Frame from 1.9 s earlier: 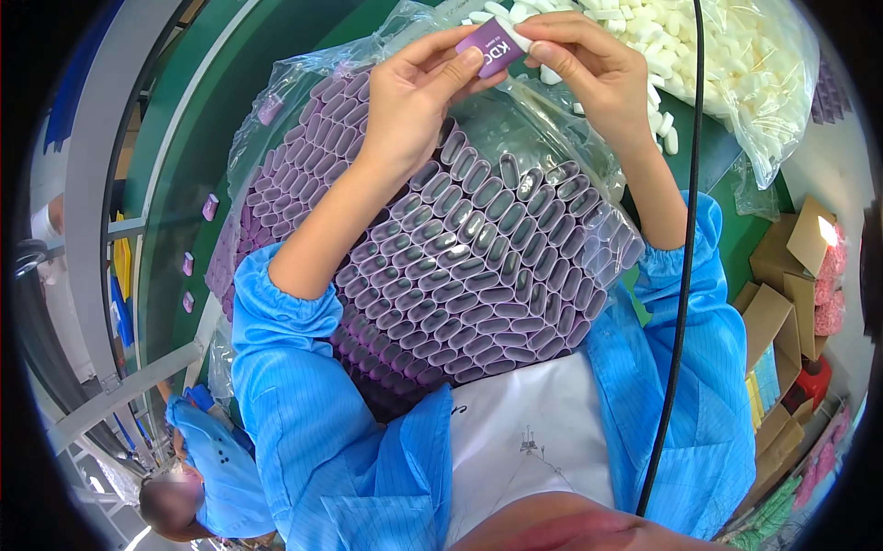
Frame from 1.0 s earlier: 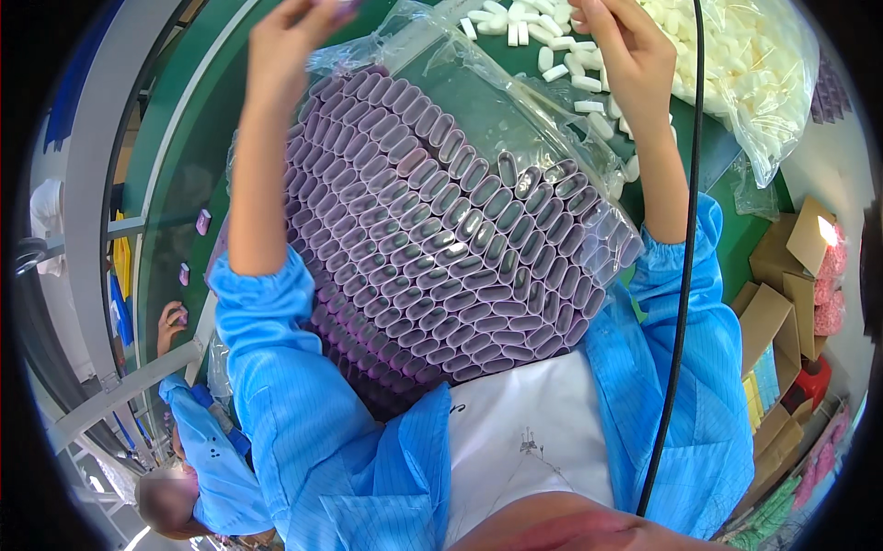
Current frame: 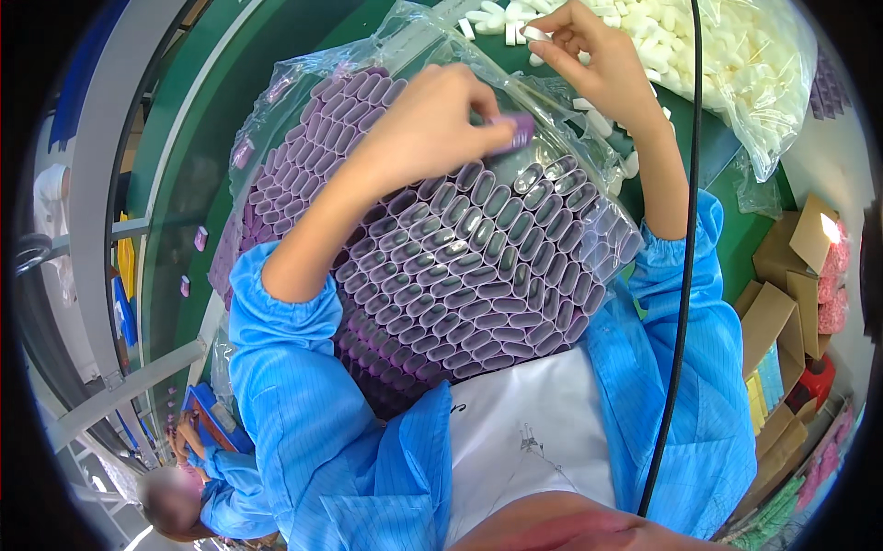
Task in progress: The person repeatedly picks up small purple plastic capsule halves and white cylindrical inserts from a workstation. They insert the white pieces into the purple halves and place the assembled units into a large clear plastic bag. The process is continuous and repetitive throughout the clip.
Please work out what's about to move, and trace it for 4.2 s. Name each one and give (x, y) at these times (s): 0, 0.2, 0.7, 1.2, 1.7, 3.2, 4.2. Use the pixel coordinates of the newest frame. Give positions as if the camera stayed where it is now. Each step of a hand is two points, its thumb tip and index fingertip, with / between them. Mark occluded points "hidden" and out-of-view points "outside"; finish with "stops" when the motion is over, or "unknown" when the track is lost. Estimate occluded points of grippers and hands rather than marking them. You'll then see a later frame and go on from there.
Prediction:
purple plastic shell: (513, 132) (483, 57) (490, 63) (484, 55) (481, 49) hidden (229, 168)
white plastic insert: (535, 34) (527, 34) (513, 46) (508, 37) (498, 24) hidden hidden
purple plastic shell: (527, 179) (527, 179) (527, 179) (527, 179) (527, 179) (527, 179) (466, 58)
white plastic insert: hidden hidden hidden hidden hidden (545, 58) (496, 47)
left hand: (503, 127)/(478, 123) (473, 60)/(476, 56) (485, 77)/(482, 47) (473, 66)/(474, 35) (473, 57)/(472, 27) (319, 33)/(311, 22) (445, 65)/(462, 35)
right hand: (540, 45)/(546, 40) (533, 49)/(532, 38) (525, 56)/(520, 48) (531, 53)/(519, 36) (513, 62)/(499, 26) (552, 61)/(544, 51) (505, 59)/(501, 44)

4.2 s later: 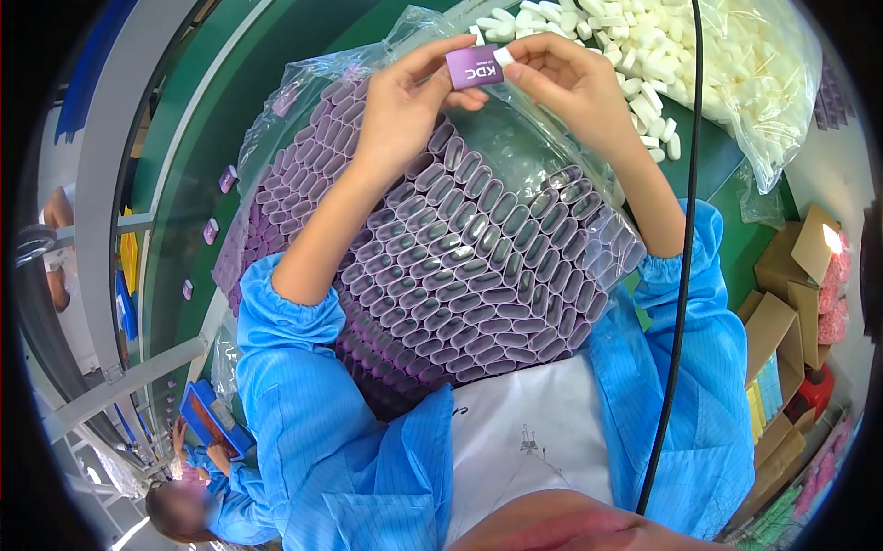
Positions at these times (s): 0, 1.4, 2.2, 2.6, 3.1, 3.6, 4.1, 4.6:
purple plastic shell: (475, 66) (465, 64) (301, 141) (235, 191) stops
white plastic insert: (504, 56) (483, 43) hidden hidden hidden hidden hidden hidden
purple plastic shell: hidden (547, 207) (547, 207) (534, 165) (514, 110) (479, 57) (477, 59) (467, 58)
white plastic insert: hidden hidden hidden hidden (566, 60) (515, 51) (509, 48) (492, 37)
left hand: (454, 73)/(471, 44) (460, 59)/(469, 41) (303, 31)/(299, 24) (564, 198)/(536, 179) (517, 120)/(507, 107) (482, 68)/(478, 37) stops
right hand: (512, 68)/(509, 53) (510, 77)/(500, 60) (591, 85)/(588, 75) (608, 93)/(613, 83) (561, 53)/(553, 38) (529, 64)/(522, 46) (534, 63)/(522, 48) (526, 75)/(511, 53)

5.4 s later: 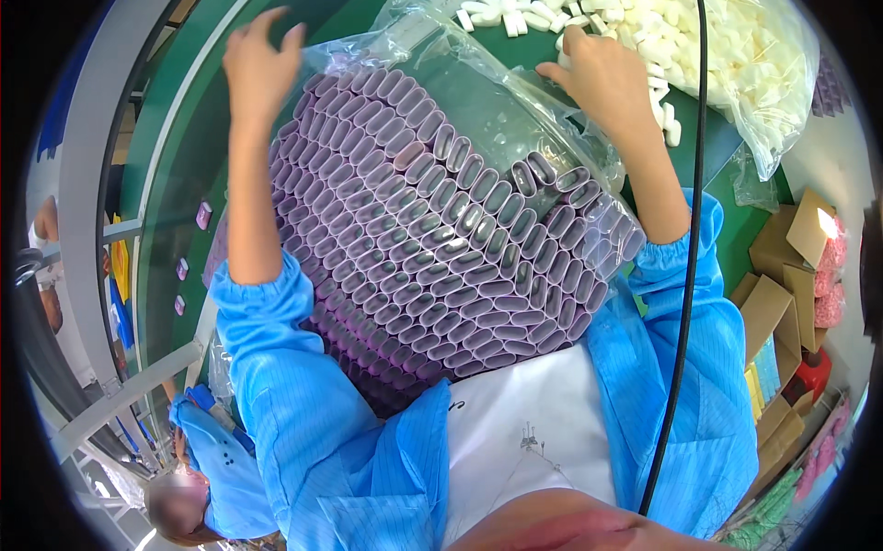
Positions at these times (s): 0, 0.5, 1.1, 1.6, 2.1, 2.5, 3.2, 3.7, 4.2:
purple plastic shell: (275, 81) (193, 234) stops
purple plastic shell: (541, 168) (546, 160) (487, 41) (486, 37) (483, 35) (483, 29) (265, 91) stops
white plastic insert: hidden (551, 40) (521, 31) (514, 24) (505, 13) (506, 14) hidden hidden hidden
purple plastic shell: (523, 178) (523, 178) (523, 178) (523, 178) (523, 178) (523, 178) (523, 178) (511, 158) (466, 41)
white plastic insert: hidden hidden hidden hidden hidden hidden hidden (499, 33) outside
left hand: (308, 33)/(293, 16) (532, 164)/(537, 142) (475, 45)/(475, 21) (466, 39)/(479, 22) (468, 37)/(476, 20) (456, 26)/(466, 8) (402, 43)/(396, 26) (517, 165)/(530, 147) (460, 43)/(460, 14)
right hand: (557, 63)/(577, 55) (552, 44)/(558, 33) (530, 42)/(524, 20) (534, 46)/(524, 25) (520, 52)/(514, 22) (531, 41)/(526, 1) (509, 21)/(525, 20) (504, 36)/(509, 29) (524, 16)/(524, 8)

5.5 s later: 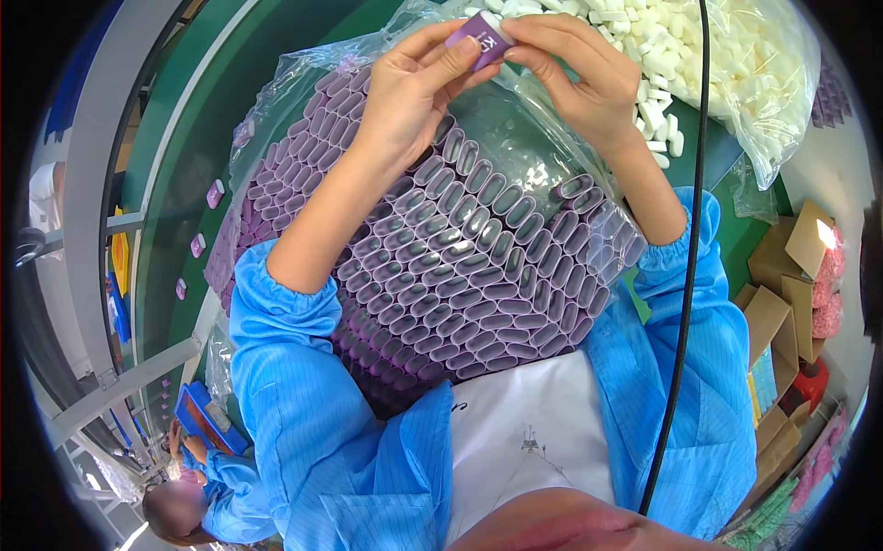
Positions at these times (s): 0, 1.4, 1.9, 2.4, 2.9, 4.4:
purple plastic shell: (477, 43) (279, 88) stops
purple plastic shell: (574, 186) (520, 111) (499, 43) (494, 36) (491, 37) (498, 32)
white plastic insert: hidden hidden (530, 34) (523, 23) stops
left hand: (468, 42)/(476, 24) (500, 110)/(522, 76) (479, 56)/(476, 31) (458, 45)/(460, 26) (458, 49)/(458, 23) (462, 39)/(474, 23)
right hand: (511, 51)/(508, 30) (555, 21)/(561, 10) (532, 39)/(529, 27) (538, 37)/(531, 22) (535, 49)/(533, 31) (541, 34)/(548, 21)

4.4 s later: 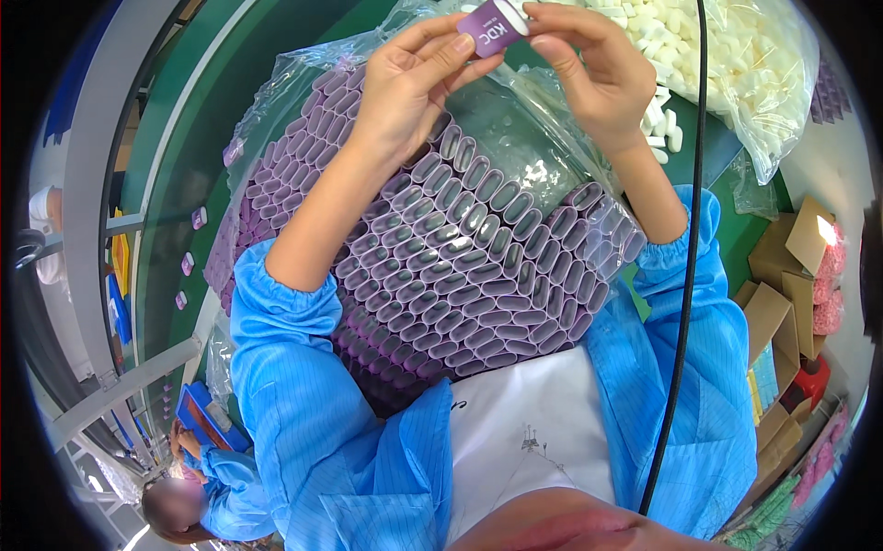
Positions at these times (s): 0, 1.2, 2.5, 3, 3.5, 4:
purple plastic shell: (490, 28) (212, 213) stops
purple plastic shell: (584, 196) (587, 190) (473, 38) (470, 35) (283, 53) (257, 110)
white plastic insert: hidden hidden (502, 26) (488, 15) hidden hidden
left hand: (455, 36)/(468, 20) (584, 205)/(569, 179) (460, 50)/(465, 22) (449, 46)/(457, 23) (279, 58)/(280, 52) (520, 173)/(514, 133)
right hand: (535, 29)/(541, 15) (530, 28)/(539, 27) (519, 45)/(511, 27) (504, 48)/(502, 21) (581, 12)/(569, 0) (556, 27)/(555, 22)

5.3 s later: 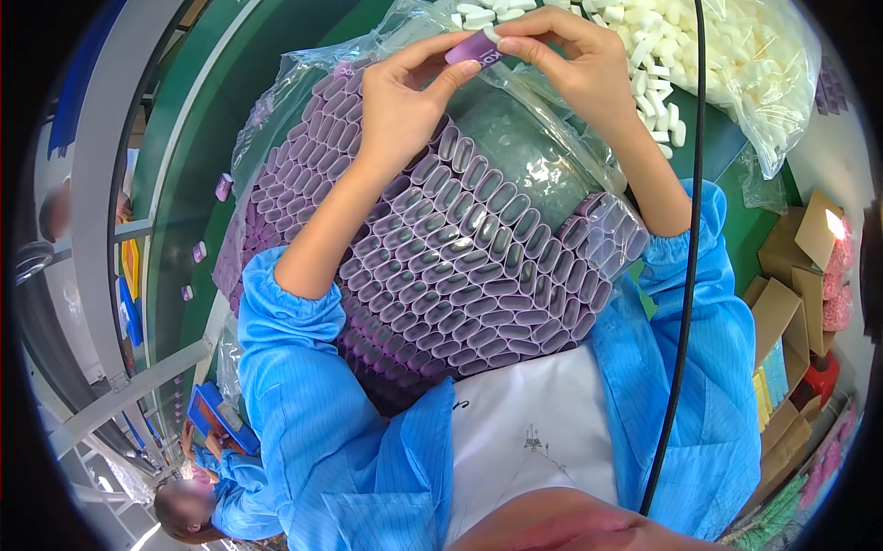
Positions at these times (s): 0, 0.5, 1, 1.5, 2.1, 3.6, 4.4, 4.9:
purple plastic shell: (473, 51) (470, 46) (470, 50) (358, 86) (241, 153) stops
purple plastic shell: hidden hidden hidden (568, 231) (567, 219) stops
white plastic insert: hidden hidden hidden hidden (566, 37) (511, 25) (515, 21) hidden
left hand: (475, 68)/(468, 36) (466, 61)/(463, 32) (471, 62)/(469, 30) (283, 80)/(281, 73) (580, 203)/(578, 179) (476, 55)/(467, 23) stops
right hand: (507, 41)/(505, 33) (510, 42)/(499, 26) (503, 50)/(492, 24) (583, 37)/(580, 31) (564, 42)/(562, 30) (518, 38)/(512, 23) (526, 39)/(516, 20) (518, 46)/(512, 12)

